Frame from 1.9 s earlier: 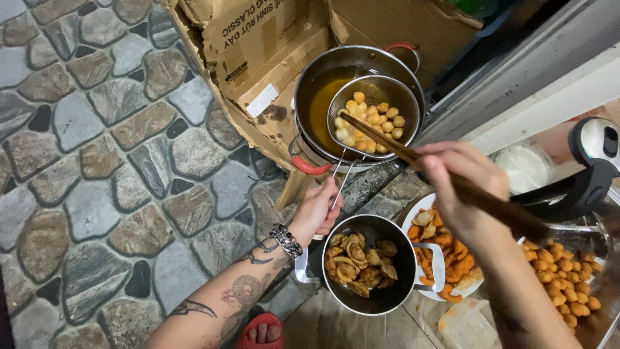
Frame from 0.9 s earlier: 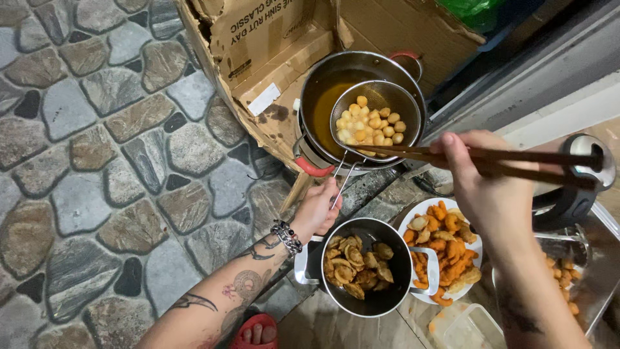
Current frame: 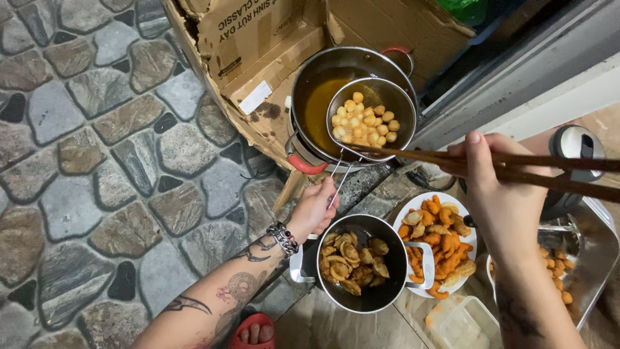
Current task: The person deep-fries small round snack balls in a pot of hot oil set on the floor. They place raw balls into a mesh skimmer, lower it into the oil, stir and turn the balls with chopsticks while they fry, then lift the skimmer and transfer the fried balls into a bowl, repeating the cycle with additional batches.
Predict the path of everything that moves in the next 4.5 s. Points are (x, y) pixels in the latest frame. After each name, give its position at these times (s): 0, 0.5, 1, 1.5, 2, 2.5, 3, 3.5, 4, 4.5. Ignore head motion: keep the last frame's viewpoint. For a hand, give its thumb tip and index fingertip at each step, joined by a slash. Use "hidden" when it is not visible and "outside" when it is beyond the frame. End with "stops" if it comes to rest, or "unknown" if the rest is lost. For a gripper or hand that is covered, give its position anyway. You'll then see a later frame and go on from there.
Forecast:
metal mesh skimmer: (371, 119) (370, 119) (367, 120) (366, 119) (367, 119) (368, 119) (369, 119) (368, 120) (359, 120) (358, 115)
pair of long wooden chopsticks: (484, 167) (486, 171) (446, 186) (453, 192) (449, 181) (475, 184) (465, 190) (447, 176) (482, 177) (470, 175)
batch of small round snack balls: (363, 124) (362, 124) (358, 124) (358, 124) (359, 123) (359, 124) (361, 124) (360, 124) (347, 123) (346, 115)
left hand: (329, 177)/(332, 204) (326, 177)/(329, 204) (324, 177)/(327, 204) (325, 177)/(327, 204) (324, 178)/(324, 204) (324, 177)/(325, 205) (324, 177)/(326, 204) (324, 175)/(326, 202) (322, 178)/(325, 200) (320, 183)/(318, 197)
right hand: (474, 136)/(458, 151) (474, 143)/(458, 154) (417, 180)/(416, 169) (429, 185)/(427, 175) (419, 178)/(418, 168) (442, 174)/(443, 164) (432, 176)/(430, 166) (424, 166)/(420, 160) (462, 156)/(459, 155) (452, 161)/(444, 160)

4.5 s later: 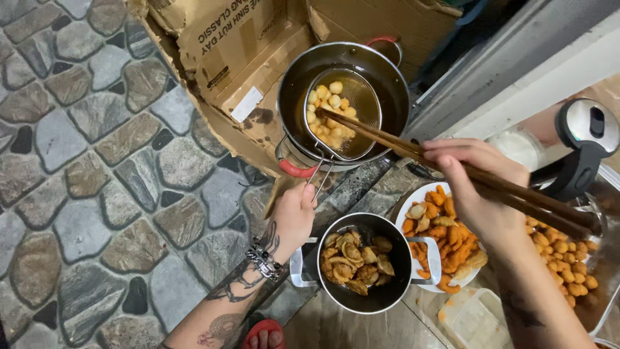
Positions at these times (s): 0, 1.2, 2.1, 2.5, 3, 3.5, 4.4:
pair of long wooden chopsticks: (455, 168) (459, 188) (499, 202) (505, 201) (420, 163) (455, 177) (421, 183)
batch of small round snack balls: (331, 114) (335, 118) (343, 116) stops
right hand: (435, 155)/(427, 154) (451, 175)/(442, 172) (492, 177)/(475, 179) (495, 174)/(477, 176) (414, 153)/(409, 152) (445, 164)/(439, 163) (404, 173)/(407, 168)

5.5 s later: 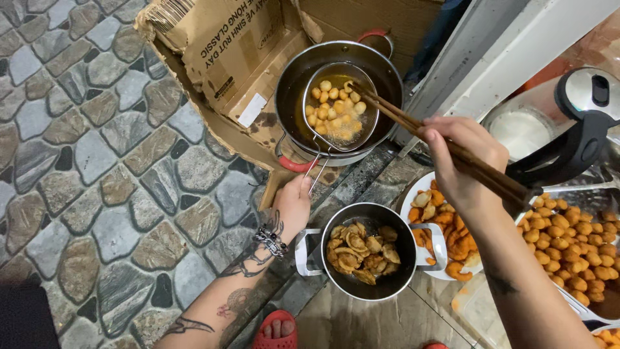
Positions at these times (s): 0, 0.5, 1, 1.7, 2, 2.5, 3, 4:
pair of long wooden chopsticks: (441, 143) (466, 177) (471, 170) (474, 175) (442, 163) (458, 169) (422, 160) (453, 153)
right hand: (432, 129)/(429, 129) (454, 152)/(445, 157) (457, 146)/(448, 148) (458, 151)/(450, 153) (431, 149)/(429, 147) (445, 149)/(438, 148) (412, 152)/(409, 149) (447, 138)/(439, 138)

